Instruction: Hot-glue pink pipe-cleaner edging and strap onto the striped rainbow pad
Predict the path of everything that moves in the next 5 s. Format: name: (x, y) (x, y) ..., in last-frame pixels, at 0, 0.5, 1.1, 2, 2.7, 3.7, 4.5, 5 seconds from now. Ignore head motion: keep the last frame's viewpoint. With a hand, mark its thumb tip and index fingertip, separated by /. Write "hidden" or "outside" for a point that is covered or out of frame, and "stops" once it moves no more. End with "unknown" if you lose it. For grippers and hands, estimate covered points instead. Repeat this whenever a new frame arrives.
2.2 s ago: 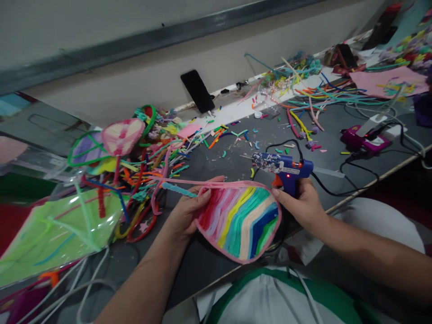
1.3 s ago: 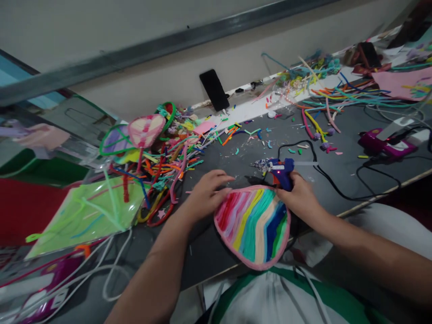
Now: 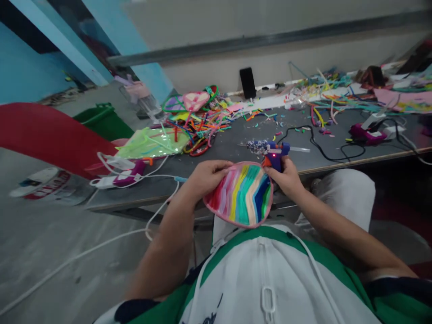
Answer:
rainbow striped pad with pink pipe-cleaner edging: (242, 193) (246, 210) (247, 210) (245, 213) (248, 214) (249, 215) (246, 216) (244, 216)
blue hot glue gun: (273, 152) (278, 167) (270, 165) (273, 168) (274, 168) (275, 167) stops
left hand: (233, 171)/(235, 169) (233, 192)/(240, 187) (233, 193)/(242, 188) (229, 188)/(234, 192) (244, 191)/(248, 188) (237, 192)/(243, 180) (219, 198)/(225, 198) (200, 194)/(209, 190)
right hand: (266, 170)/(270, 162) (267, 181)/(274, 177) (266, 183)/(268, 174) (266, 186)/(271, 177) stops

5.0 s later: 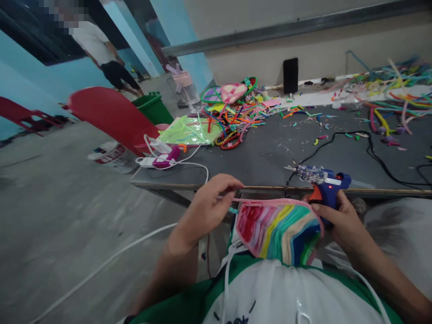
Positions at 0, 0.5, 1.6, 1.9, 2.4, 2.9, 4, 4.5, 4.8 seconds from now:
blue hot glue gun: (327, 183) (327, 183) (326, 183) (324, 181) (323, 182) (324, 178) (296, 151) stops
left hand: (234, 196)/(244, 193) (237, 202)/(245, 200) (249, 197)/(254, 197) (249, 195)/(253, 195) (253, 201)/(256, 203) (252, 195)/(255, 197) (249, 203)/(254, 204) (253, 207)/(260, 210) (252, 203)/(259, 205)
right hand: (310, 204)/(317, 193) (309, 205)/(316, 193) (308, 204)/(315, 194) (307, 203)/(314, 193) (306, 203)/(314, 195) (316, 193)/(315, 185) (292, 166)/(289, 163) (294, 221)/(285, 211) (286, 213)/(278, 208)

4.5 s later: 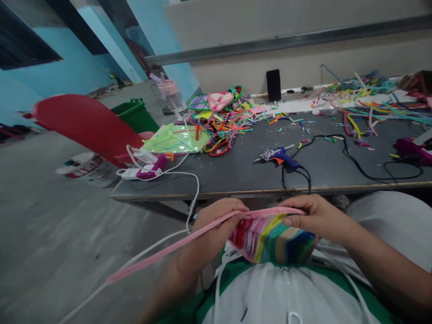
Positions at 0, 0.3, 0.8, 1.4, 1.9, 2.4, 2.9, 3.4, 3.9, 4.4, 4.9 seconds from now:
left hand: (243, 212)/(249, 215) (241, 208)/(248, 210) (242, 200)/(245, 197) (242, 201)/(248, 202) (241, 198)/(247, 201) (242, 200)/(246, 206) (242, 201)/(246, 207) (243, 206)/(250, 213) (243, 208)/(249, 212) (243, 214)/(247, 216) (242, 209)/(246, 214)
right hand: (281, 222)/(273, 213) (273, 215)/(266, 211) (272, 214)/(265, 211) (273, 214)/(265, 212) (273, 215)/(266, 216) (278, 215)/(270, 197) (281, 210)/(270, 205) (280, 212)/(270, 210) (279, 211)/(270, 211) (277, 209)/(267, 209) (272, 210)/(261, 211)

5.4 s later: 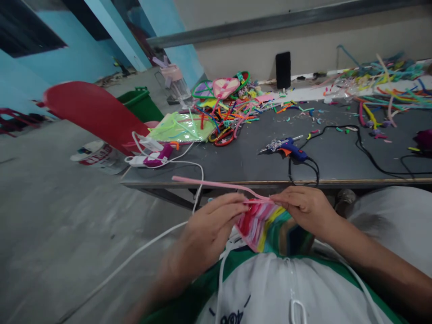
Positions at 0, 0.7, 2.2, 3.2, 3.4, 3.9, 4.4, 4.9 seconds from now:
rainbow striped pad with pink pipe-cleaner edging: (273, 228) (276, 228) (279, 227) stops
left hand: (234, 214)/(248, 208) (249, 200)/(258, 203) (262, 205)/(265, 203) (264, 202)/(266, 203) (264, 201)/(267, 202) (266, 201)/(268, 202) stops
right hand: (281, 200)/(269, 201) (283, 201)/(271, 201) (284, 198)/(273, 193) (287, 197)/(284, 204) (286, 189)/(286, 201) (283, 194)/(287, 202) (288, 200)/(279, 200) (277, 196)/(285, 204)

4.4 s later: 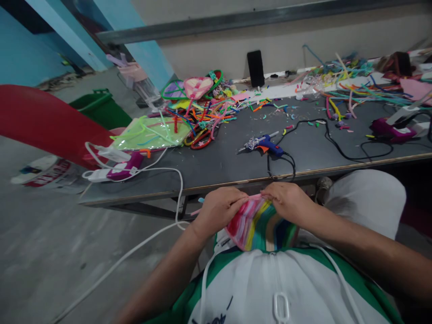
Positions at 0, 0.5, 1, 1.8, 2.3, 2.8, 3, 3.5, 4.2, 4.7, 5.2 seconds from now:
rainbow striped pad with pink pipe-cleaner edging: (262, 223) (263, 223) (264, 226) (267, 197) (280, 207) (276, 181) (276, 174) (272, 126) (244, 121) (226, 157) (234, 163)
left hand: (247, 199)/(249, 200) (248, 199)/(251, 201) (250, 201)/(251, 205) (241, 174)/(245, 177) (259, 182)/(261, 185) (244, 167)/(247, 168) (241, 159)/(246, 161) (240, 147)/(247, 150) (242, 151)/(241, 152) (235, 171)/(236, 173) (245, 176)/(245, 179)
right hand: (267, 195)/(260, 196) (256, 194)/(265, 200) (253, 201)/(259, 202) (290, 167)/(280, 163) (285, 173)/(282, 179) (309, 169)/(290, 165) (279, 206)/(272, 184) (254, 163)/(255, 150) (260, 153)/(253, 153) (278, 167)/(279, 151) (265, 179)/(263, 164)

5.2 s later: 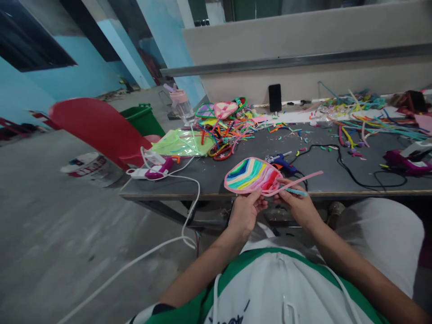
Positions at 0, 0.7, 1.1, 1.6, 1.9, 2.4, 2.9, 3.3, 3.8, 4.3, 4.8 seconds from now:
rainbow striped pad with pink pipe-cleaner edging: (252, 176) (257, 167) (263, 168) (264, 178) (238, 155) (237, 162) (238, 154) (249, 178) (251, 177) (247, 179) (246, 179)
left hand: (261, 189)/(261, 191) (241, 190)/(241, 188) (252, 181)/(255, 175) (262, 199)/(267, 195) (218, 160)/(215, 162) (220, 157)/(216, 159) (225, 159)/(224, 160) (250, 197)/(256, 192) (249, 201)/(253, 188) (240, 204)/(242, 194) (239, 203)/(243, 197)
right hand: (279, 194)/(278, 180) (289, 167)/(290, 171) (287, 166)/(286, 169) (292, 190)/(292, 176) (286, 200)/(287, 176) (286, 198)/(284, 183) (287, 199)/(285, 186) (269, 207)/(267, 196) (263, 196)/(262, 199) stops

